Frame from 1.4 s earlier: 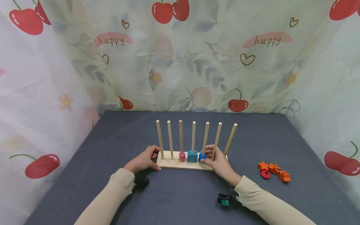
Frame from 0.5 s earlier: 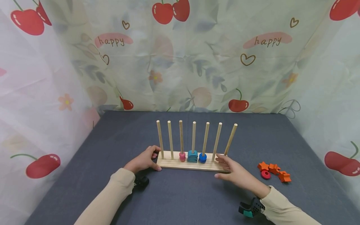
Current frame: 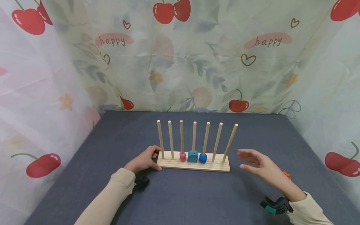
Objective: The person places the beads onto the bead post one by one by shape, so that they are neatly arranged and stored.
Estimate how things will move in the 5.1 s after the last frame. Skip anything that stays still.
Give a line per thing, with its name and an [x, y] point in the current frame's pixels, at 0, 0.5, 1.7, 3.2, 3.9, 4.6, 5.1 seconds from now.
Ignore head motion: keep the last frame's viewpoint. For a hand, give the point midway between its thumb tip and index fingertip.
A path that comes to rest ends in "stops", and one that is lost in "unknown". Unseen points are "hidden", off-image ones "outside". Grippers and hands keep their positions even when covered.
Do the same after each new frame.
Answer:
red round bead: [266, 175] [266, 175] [262, 176] [249, 127] [215, 116] [208, 122] [207, 127]
right hand: [236, 155] [259, 151] [258, 174] [244, 127] [213, 117] [206, 122] [207, 125]

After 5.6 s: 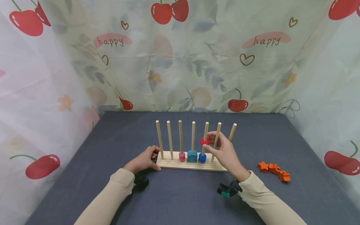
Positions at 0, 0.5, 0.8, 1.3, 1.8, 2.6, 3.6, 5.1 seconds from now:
red round bead: [204, 141] [203, 152] stops
orange star bead: [263, 166] [263, 166] [263, 166] [263, 166] [263, 166] [263, 166] [263, 166] [257, 152]
right hand: [204, 139] [203, 149] [203, 151] [203, 151] [211, 157] [249, 151] [254, 163] [251, 150]

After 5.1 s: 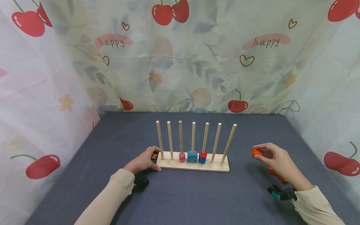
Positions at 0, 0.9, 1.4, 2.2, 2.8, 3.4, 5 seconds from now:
orange star bead: [257, 153] [249, 131] [244, 117] [232, 112] [224, 117] [220, 125] [212, 160]
right hand: [251, 151] [243, 130] [238, 117] [228, 112] [222, 117] [218, 125] [212, 158]

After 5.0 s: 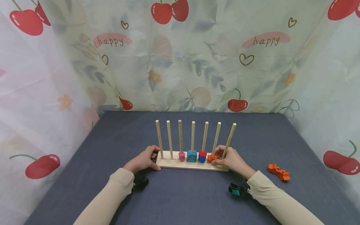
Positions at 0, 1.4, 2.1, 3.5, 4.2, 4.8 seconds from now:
orange star bead: [273, 168] [273, 168] [273, 167] [258, 143] [242, 116] [222, 119]
right hand: [212, 158] [266, 154] [265, 164] [253, 142] [239, 117] [221, 120]

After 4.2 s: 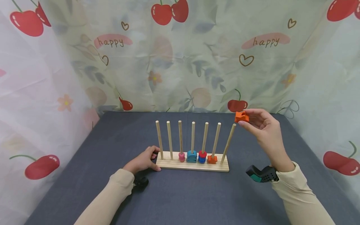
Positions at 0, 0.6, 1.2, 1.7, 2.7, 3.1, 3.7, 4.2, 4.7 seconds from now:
orange star bead: [242, 117] [222, 120] [219, 128] [215, 144] [213, 155] stops
right hand: [239, 117] [221, 120] [216, 129] [214, 143] [214, 150] [232, 145] [265, 153] [273, 165] [275, 172]

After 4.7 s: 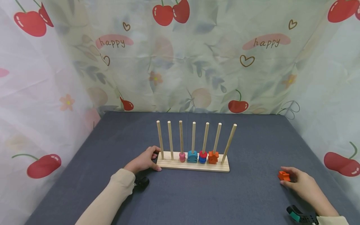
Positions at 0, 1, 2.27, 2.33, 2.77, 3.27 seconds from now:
orange star bead: [284, 176] [259, 153] [247, 128] [246, 125] [229, 117] hidden
right hand: [275, 172] [253, 150] [240, 127] [239, 124] [226, 117] unknown

